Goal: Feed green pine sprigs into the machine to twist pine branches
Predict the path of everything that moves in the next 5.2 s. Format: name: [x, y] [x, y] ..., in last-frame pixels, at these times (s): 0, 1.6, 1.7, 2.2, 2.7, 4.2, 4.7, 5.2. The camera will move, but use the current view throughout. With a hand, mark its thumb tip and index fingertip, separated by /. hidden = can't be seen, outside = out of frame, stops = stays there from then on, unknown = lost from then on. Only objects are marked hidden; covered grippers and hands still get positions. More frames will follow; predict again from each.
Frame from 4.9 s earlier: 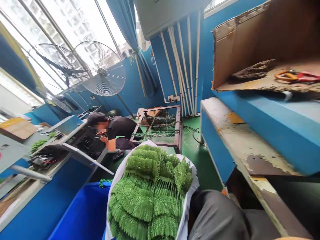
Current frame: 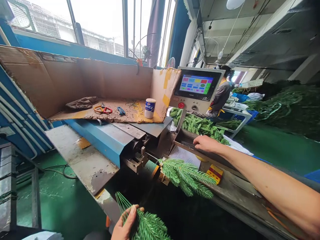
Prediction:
bunch of green pine sprigs: [145, 225] outside outside outside outside outside outside outside
thin dark rod: hidden hidden [168, 160] [143, 155] hidden hidden hidden hidden
left hand: [137, 206]/[136, 207] [106, 232]/[112, 233] [103, 231]/[110, 232] [98, 237]/[107, 237] [100, 233]/[107, 234] outside outside [120, 238]/[126, 239]

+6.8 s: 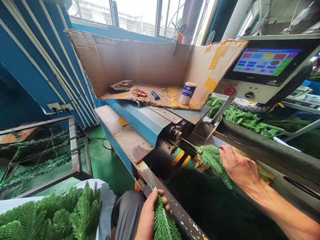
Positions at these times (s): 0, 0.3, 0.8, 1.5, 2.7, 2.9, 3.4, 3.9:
bunch of green pine sprigs: [163, 220] [169, 216] [159, 217] [161, 220] [197, 150] [200, 143] [188, 145] [193, 156]
bunch of green pine sprigs: [87, 211] [87, 211] [87, 211] [87, 211] [87, 211] [87, 211] [82, 209] [131, 225]
green pine branch: [218, 162] [218, 161] [255, 207] hidden hidden hidden hidden hidden
left hand: [157, 188]/[161, 193] [162, 181]/[168, 187] [156, 187]/[160, 193] [154, 188]/[159, 194] outside/[100, 236] [103, 239]/outside [91, 230]/[98, 229] [122, 185]/[122, 184]
right hand: [220, 152]/[221, 149] [219, 150]/[219, 148] [236, 158]/[234, 159] [183, 140]/[180, 138] unknown

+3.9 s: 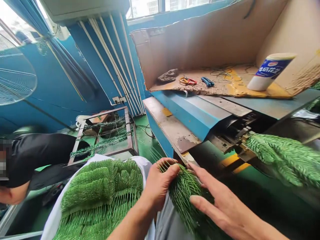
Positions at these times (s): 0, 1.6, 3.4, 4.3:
bunch of green pine sprigs: [187, 197] [291, 211] [227, 199] [217, 192]
left hand: [180, 163]/[177, 163] [221, 177]/[215, 179] [202, 177]/[204, 181] [197, 175]/[200, 180]
right hand: [193, 195]/[189, 165] outside unknown

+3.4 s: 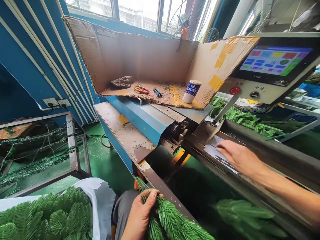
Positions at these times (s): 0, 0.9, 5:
bunch of green pine sprigs: [173, 220] [169, 220] outside
left hand: [155, 191]/[158, 193] [151, 191]/[154, 193] [154, 220]/[158, 218]

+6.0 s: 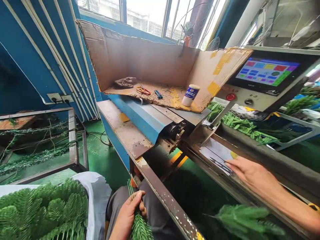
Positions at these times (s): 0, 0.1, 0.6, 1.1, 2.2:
bunch of green pine sprigs: [141, 225] [141, 223] [139, 221] [141, 221] [212, 146]
left hand: [143, 192]/[143, 193] [142, 190]/[143, 190] [140, 189]/[142, 191] [140, 187]/[143, 190] [152, 193]/[153, 194]

